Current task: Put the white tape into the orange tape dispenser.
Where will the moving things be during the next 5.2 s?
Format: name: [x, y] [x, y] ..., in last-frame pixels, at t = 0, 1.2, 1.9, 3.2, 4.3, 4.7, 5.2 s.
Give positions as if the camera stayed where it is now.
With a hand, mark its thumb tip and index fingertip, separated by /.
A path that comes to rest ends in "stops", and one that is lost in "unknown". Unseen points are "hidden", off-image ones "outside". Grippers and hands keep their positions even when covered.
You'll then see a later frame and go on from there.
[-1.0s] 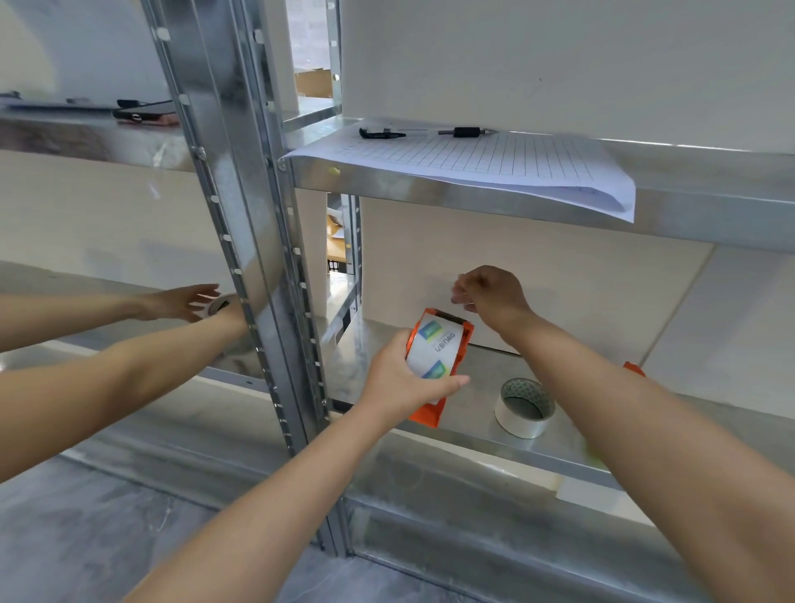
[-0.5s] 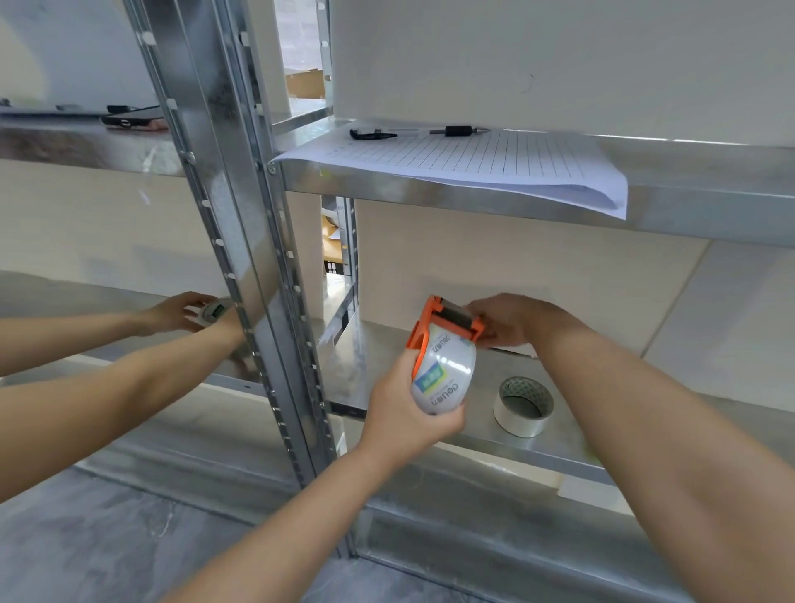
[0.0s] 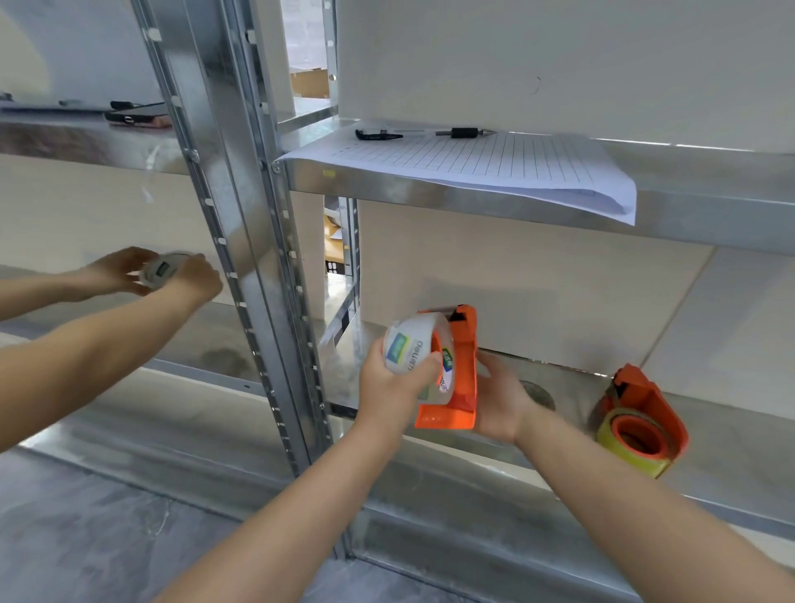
white tape roll with green patterned core: [538, 399] [538, 399] [528, 404] outside outside outside outside
left hand: [444, 354]/[423, 338] [422, 369]/[398, 383] [536, 439]/[507, 391] outside/[792, 481] outside outside outside
right hand: [466, 351]/[432, 361] [450, 356]/[444, 355] [529, 427]/[546, 403] outside outside outside outside

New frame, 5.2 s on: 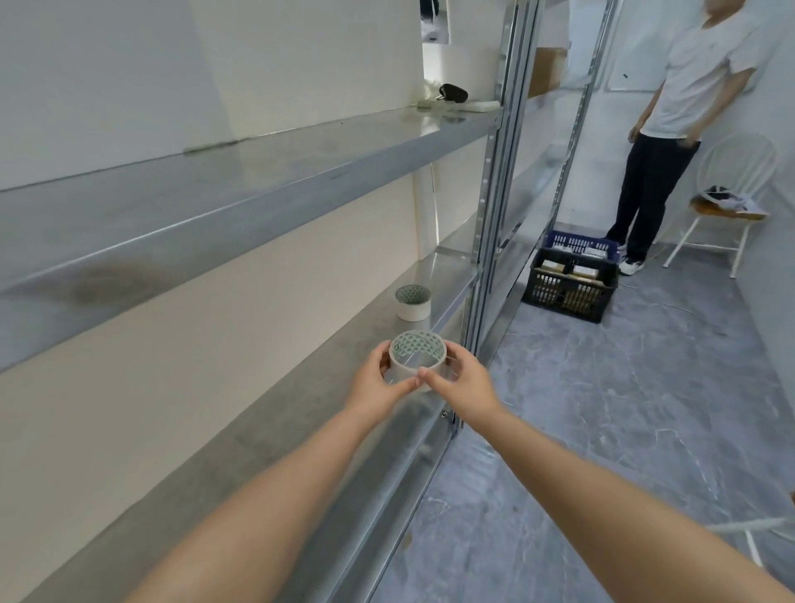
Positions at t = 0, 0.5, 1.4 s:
white tape roll with green patterned core: [417, 356] [456, 279] [436, 272]
left hand: [423, 381]/[401, 343] [453, 300]/[431, 284] [443, 279]/[417, 271]
right hand: [417, 372]/[428, 344] [459, 290]/[459, 269] [444, 279]/[438, 267]

